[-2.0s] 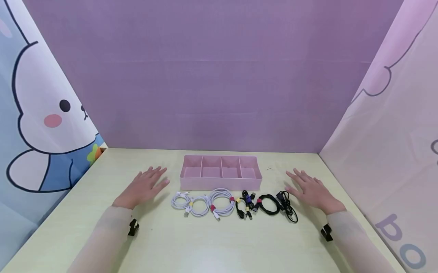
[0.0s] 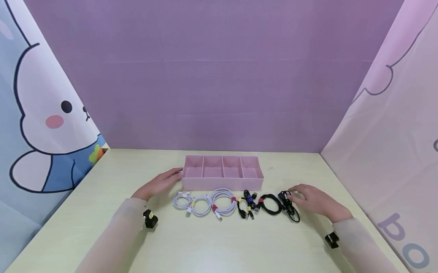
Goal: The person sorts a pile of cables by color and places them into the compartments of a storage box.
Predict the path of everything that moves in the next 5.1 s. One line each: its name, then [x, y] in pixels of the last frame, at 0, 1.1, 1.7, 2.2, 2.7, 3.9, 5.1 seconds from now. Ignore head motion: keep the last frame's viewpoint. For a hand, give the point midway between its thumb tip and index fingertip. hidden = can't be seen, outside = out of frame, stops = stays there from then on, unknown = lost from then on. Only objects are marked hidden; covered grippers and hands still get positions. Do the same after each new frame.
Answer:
black bundled cable: [289, 206] [289, 206] [289, 205] [289, 202] [289, 200] [288, 191] [280, 180]
right hand: [287, 194] [286, 205] [286, 204] [286, 201] [285, 200] [285, 189] [278, 177]

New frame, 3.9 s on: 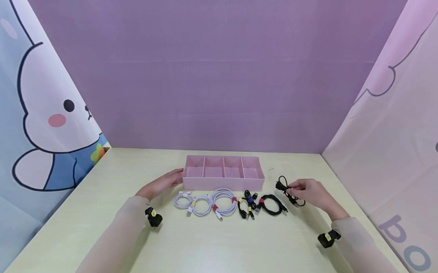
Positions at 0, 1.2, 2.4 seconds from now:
black bundled cable: [289, 192] [281, 180] [269, 171]
right hand: [286, 190] [279, 178] [267, 169]

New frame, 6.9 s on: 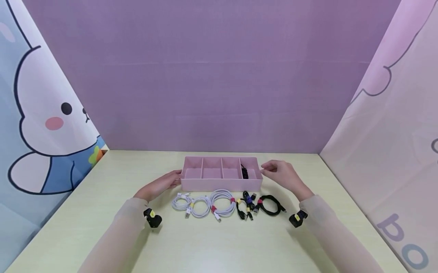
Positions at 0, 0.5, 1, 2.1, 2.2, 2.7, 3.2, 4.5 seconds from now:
right hand: [261, 170] [265, 173] [267, 176] [270, 189] [270, 190] [272, 194] [271, 197] [270, 200]

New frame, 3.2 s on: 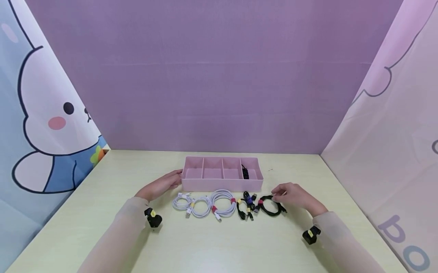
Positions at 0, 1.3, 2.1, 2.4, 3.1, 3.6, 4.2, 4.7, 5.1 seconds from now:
black coiled cable with red tie: [270, 206] [271, 206] [271, 204] [271, 203] [272, 201] [271, 197] [269, 192] [268, 187] [266, 182]
right hand: [271, 197] [271, 201] [270, 198] [271, 197] [272, 194] [271, 190] [270, 186] [269, 180] [269, 176]

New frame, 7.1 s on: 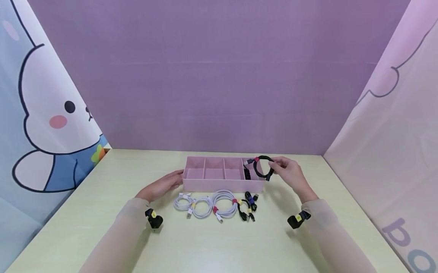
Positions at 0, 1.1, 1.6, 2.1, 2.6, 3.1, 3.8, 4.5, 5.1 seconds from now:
black coiled cable with red tie: [264, 167] [260, 164] [259, 163] [251, 173] stops
right hand: [269, 161] [265, 160] [264, 159] [264, 159] [265, 162] [265, 165] [266, 173] [264, 182] [261, 190]

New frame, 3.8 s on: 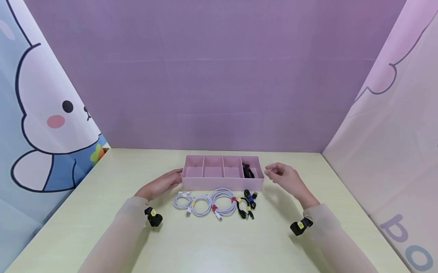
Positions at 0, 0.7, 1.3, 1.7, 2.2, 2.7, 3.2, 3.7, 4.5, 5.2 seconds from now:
right hand: [264, 171] [263, 180] [260, 188] [256, 192] [251, 197] [248, 197] [251, 201] [253, 202] [253, 198] [254, 194]

